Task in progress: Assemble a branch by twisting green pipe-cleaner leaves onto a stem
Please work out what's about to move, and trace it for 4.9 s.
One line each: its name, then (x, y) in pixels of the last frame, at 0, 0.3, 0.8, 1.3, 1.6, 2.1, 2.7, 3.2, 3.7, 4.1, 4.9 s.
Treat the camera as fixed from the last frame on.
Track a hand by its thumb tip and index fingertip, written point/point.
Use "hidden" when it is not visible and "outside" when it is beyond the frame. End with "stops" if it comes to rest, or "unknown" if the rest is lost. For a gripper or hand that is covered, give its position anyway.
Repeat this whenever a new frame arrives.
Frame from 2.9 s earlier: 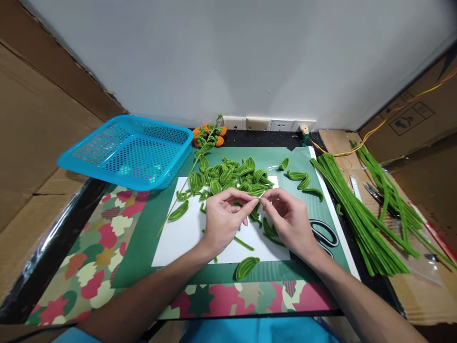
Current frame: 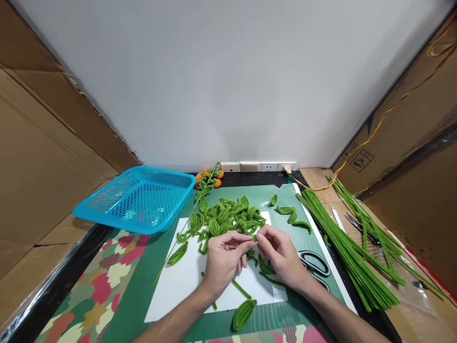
left hand: (258, 240)/(254, 241) (252, 237)/(250, 238) (254, 236)/(252, 233) (252, 232)/(251, 232) (255, 234)/(252, 229) (253, 235)/(252, 233) (250, 235)/(251, 234) (252, 234)/(252, 228) (250, 236)/(252, 233) (250, 237)/(253, 237) (251, 233)/(252, 234)
right hand: (257, 234)/(260, 247) (255, 233)/(258, 248) (255, 228)/(257, 241) (253, 229)/(255, 240) (256, 228)/(259, 240) (258, 229)/(259, 243) (256, 228)/(256, 242) (259, 227)/(258, 241) (258, 231)/(258, 245) (258, 232)/(259, 247) (262, 238)/(255, 234)

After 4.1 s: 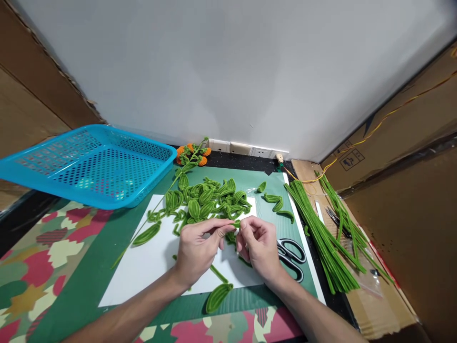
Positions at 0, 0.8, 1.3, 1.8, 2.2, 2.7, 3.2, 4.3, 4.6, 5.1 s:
left hand: (231, 225)/(234, 225) (233, 221)/(233, 222) (237, 223)/(238, 222) (239, 220)/(238, 225) (238, 222)/(236, 223) (235, 224)/(235, 225) (237, 221)/(235, 225) (240, 230)/(235, 233) (238, 225)/(234, 232) (238, 225)/(237, 227)
right hand: (242, 221)/(239, 236) (244, 228)/(237, 223) (247, 228)/(239, 224) (248, 227)/(241, 226) (244, 227)/(240, 228) (239, 226)/(239, 236) (243, 226)/(239, 229) stops

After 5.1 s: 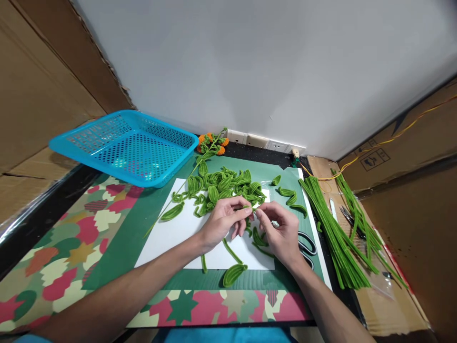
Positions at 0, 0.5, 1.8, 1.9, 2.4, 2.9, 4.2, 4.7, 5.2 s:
small green pipe-cleaner leaf: (254, 210) (255, 210) (253, 212) (253, 210) (254, 207) (255, 207) (259, 213) (261, 216) (255, 213)
left hand: (255, 209)/(253, 212) (255, 213)/(257, 214) (253, 211)/(248, 218) (253, 210)/(248, 216) (253, 209)/(252, 212) (247, 210)/(251, 211) (248, 220)/(256, 219) (261, 221)/(260, 223) (246, 223)/(255, 227)
right hand: (258, 211)/(256, 213) (259, 210)/(258, 217) (258, 216)/(256, 215) (257, 215)/(255, 214) (258, 209)/(255, 213) (260, 208)/(258, 211) (262, 212)/(262, 222) (265, 218)/(262, 224) (257, 215)/(257, 227)

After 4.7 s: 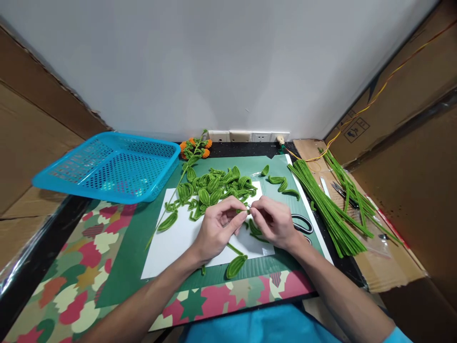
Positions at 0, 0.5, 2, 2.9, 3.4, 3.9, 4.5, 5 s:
left hand: (248, 214)/(248, 216) (236, 219)/(245, 221) (246, 209)/(247, 213) (242, 215)/(243, 222) (244, 210)/(241, 210) (242, 211)/(247, 210) (244, 211)/(243, 210) (243, 216)/(242, 222)
right hand: (252, 211)/(251, 217) (243, 210)/(248, 221) (251, 208)/(250, 214) (246, 209)/(246, 217) stops

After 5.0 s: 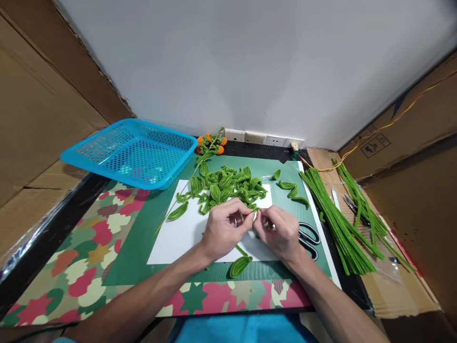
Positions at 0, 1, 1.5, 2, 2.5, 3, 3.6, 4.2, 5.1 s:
left hand: (254, 215)/(252, 221) (255, 205)/(254, 213) (259, 211)/(251, 218) (258, 220)/(250, 224) (253, 210)/(256, 216) (235, 194)/(242, 201) (242, 196)/(246, 204) (245, 201)/(249, 209) (235, 194)/(247, 206)
right hand: (259, 212)/(260, 223) (262, 209)/(255, 205) (263, 209)/(255, 202) (258, 214)/(250, 215) (263, 206)/(259, 206) (263, 201)/(270, 211) (328, 197)/(328, 201) (324, 205)/(327, 212) (277, 192)/(274, 195)

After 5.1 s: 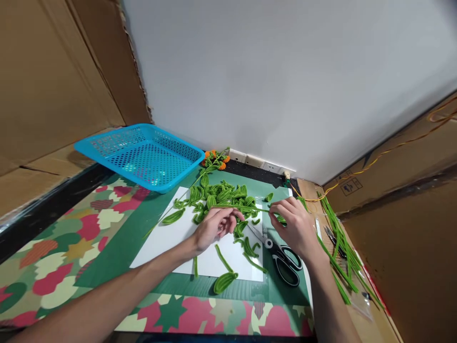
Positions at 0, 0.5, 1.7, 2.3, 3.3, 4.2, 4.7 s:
long green pipe-cleaner stem: (263, 210) (285, 199) (322, 211) (281, 209) (248, 207) (245, 214) (244, 215)
left hand: (235, 207)/(244, 221) (240, 211)/(242, 224) (242, 214)/(243, 228) (243, 210)/(241, 219) (241, 204)/(240, 203) (238, 203)/(239, 207) (237, 202)/(237, 208)
right hand: (272, 211)/(269, 214) (289, 208)/(278, 203) (318, 207)/(302, 214) (278, 203)/(272, 207) (261, 223)/(253, 212) (257, 229)/(249, 218) (256, 230)/(247, 218)

